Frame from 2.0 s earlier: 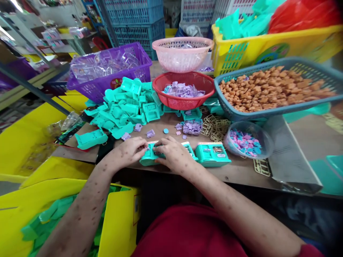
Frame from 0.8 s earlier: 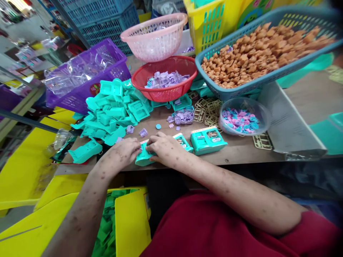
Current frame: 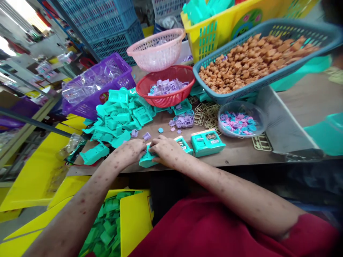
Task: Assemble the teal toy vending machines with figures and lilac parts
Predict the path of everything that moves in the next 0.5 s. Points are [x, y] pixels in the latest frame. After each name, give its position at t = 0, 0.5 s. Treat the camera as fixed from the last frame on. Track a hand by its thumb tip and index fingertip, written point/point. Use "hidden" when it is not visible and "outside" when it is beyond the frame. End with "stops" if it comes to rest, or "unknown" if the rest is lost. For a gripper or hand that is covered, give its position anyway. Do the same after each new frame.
teal toy vending machine: [148, 156] [157, 152]
teal toy vending machine: [182, 146] [176, 151]
left hand: [146, 151]/[144, 154] [165, 162]/[158, 140]
right hand: [153, 162]/[152, 154] [200, 157]/[193, 133]

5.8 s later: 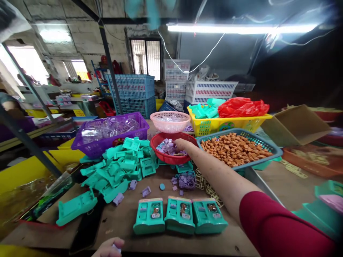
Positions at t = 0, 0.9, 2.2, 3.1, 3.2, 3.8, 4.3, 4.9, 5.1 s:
teal toy vending machine: [209, 215] [209, 215] [211, 213] [218, 215] [208, 213] [212, 212] [216, 219] stops
lilac plastic door piece: hidden hidden hidden [213, 236] [207, 227] [206, 216] [210, 216] [219, 221] [220, 220]
right hand: [173, 151]/[173, 147] [189, 147]/[180, 147] [222, 229]/[213, 219] [215, 234]/[214, 208] [202, 233]/[208, 209] [209, 227]/[213, 211] [216, 240]/[218, 207] stops

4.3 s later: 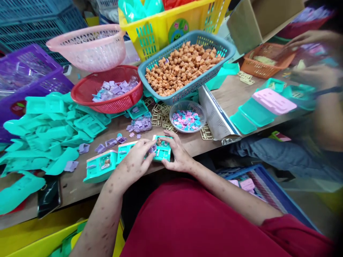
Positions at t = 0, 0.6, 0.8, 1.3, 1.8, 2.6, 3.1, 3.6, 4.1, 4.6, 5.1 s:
teal toy vending machine: [162, 148] [162, 148] [162, 148] [162, 148] [162, 148] [163, 148] [165, 150] [163, 150] [167, 152] stops
lilac plastic door piece: [152, 149] [159, 150] [160, 149] [160, 152] stops
left hand: [154, 153]/[160, 141] [161, 155]/[166, 143] [162, 155]/[166, 144] [160, 156]/[164, 149] [161, 156]/[163, 149] [161, 153]/[161, 151] [162, 157]/[161, 153] [159, 156]/[161, 150] [159, 156]/[161, 151] [158, 153]/[162, 152] [159, 152]/[162, 152]
right hand: [162, 162]/[161, 139] [162, 162]/[162, 139] [162, 162]/[162, 139] [162, 162]/[162, 139] [162, 162]/[162, 139] [163, 162]/[163, 137] [162, 162]/[166, 134] [162, 165]/[164, 136] [164, 165]/[166, 153] stops

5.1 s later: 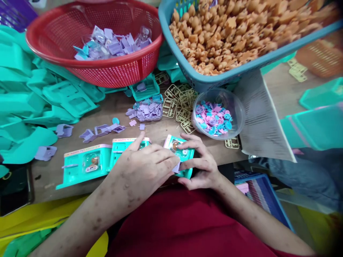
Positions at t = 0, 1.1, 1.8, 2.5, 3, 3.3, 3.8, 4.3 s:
teal toy vending machine: [180, 156] [178, 155] [180, 157] [181, 158] [181, 158] [180, 157] [179, 159] [173, 160]
lilac plastic door piece: [176, 166] [172, 164] [173, 167] [173, 167] [175, 167] [179, 168] [180, 170] [167, 167]
left hand: [175, 167]/[177, 163] [169, 167]/[163, 162] [175, 172]/[181, 162] [174, 173]/[178, 162] [173, 175]/[180, 156] [169, 178]/[186, 163] [161, 185]/[183, 164] [163, 184]/[164, 166]
right hand: [176, 182]/[181, 170] [175, 183]/[180, 169] [174, 183]/[182, 149] [176, 179]/[183, 141] [177, 181]/[182, 142] [176, 180]/[181, 140] [175, 178]/[179, 142] [172, 164]/[172, 138]

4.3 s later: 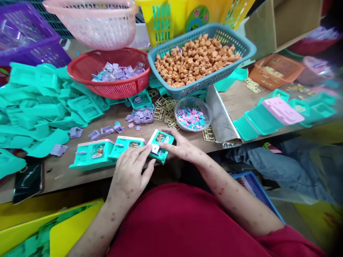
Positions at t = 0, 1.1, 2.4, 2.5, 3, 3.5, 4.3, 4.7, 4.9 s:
teal toy vending machine: [126, 148] [126, 148] [126, 148] [126, 148] [126, 148] [126, 148] [129, 154] [132, 151] [135, 151]
teal toy vending machine: [160, 146] [161, 145] [166, 145] [166, 144] [165, 144] [167, 144] [165, 139] [163, 132] [163, 132]
lilac plastic door piece: [155, 148] [153, 149] [166, 152] [164, 151] [165, 150] [166, 149] [162, 141] [156, 134] [156, 134]
left hand: [152, 161]/[153, 147] [157, 147]/[157, 145] [163, 158]/[166, 146] [163, 158]/[166, 146] [158, 158]/[164, 149] [163, 154]/[167, 145] [123, 165]/[127, 135] [127, 151]/[119, 138] [94, 129]/[92, 126]
right hand: [159, 146]/[159, 131] [157, 146]/[156, 134] [165, 144]/[165, 127] [165, 149]/[165, 131] [163, 147]/[163, 130] [165, 144]/[164, 129] [170, 138]/[170, 124] [149, 170]/[135, 158] [147, 166]/[138, 155]

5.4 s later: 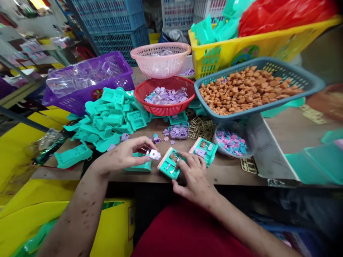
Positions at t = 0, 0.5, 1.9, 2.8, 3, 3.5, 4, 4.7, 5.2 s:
lilac plastic door piece: [154, 154] [163, 164] [164, 176] [163, 166] [167, 169] [168, 170] [168, 170] [169, 170] [172, 173]
left hand: [151, 157]/[155, 150] [171, 168]/[171, 157] [180, 165]/[174, 151] [167, 172]/[172, 162] [172, 174]/[176, 166] [173, 174]/[177, 167] [173, 183]/[184, 167] [170, 177]/[174, 167] [171, 172]/[174, 171]
right hand: [175, 181]/[174, 165] [176, 185]/[175, 165] [184, 176]/[176, 155] [170, 182]/[174, 154] [170, 181]/[175, 154] [169, 181]/[174, 154] [169, 181]/[174, 154] [170, 182]/[177, 161] [170, 182]/[177, 155]

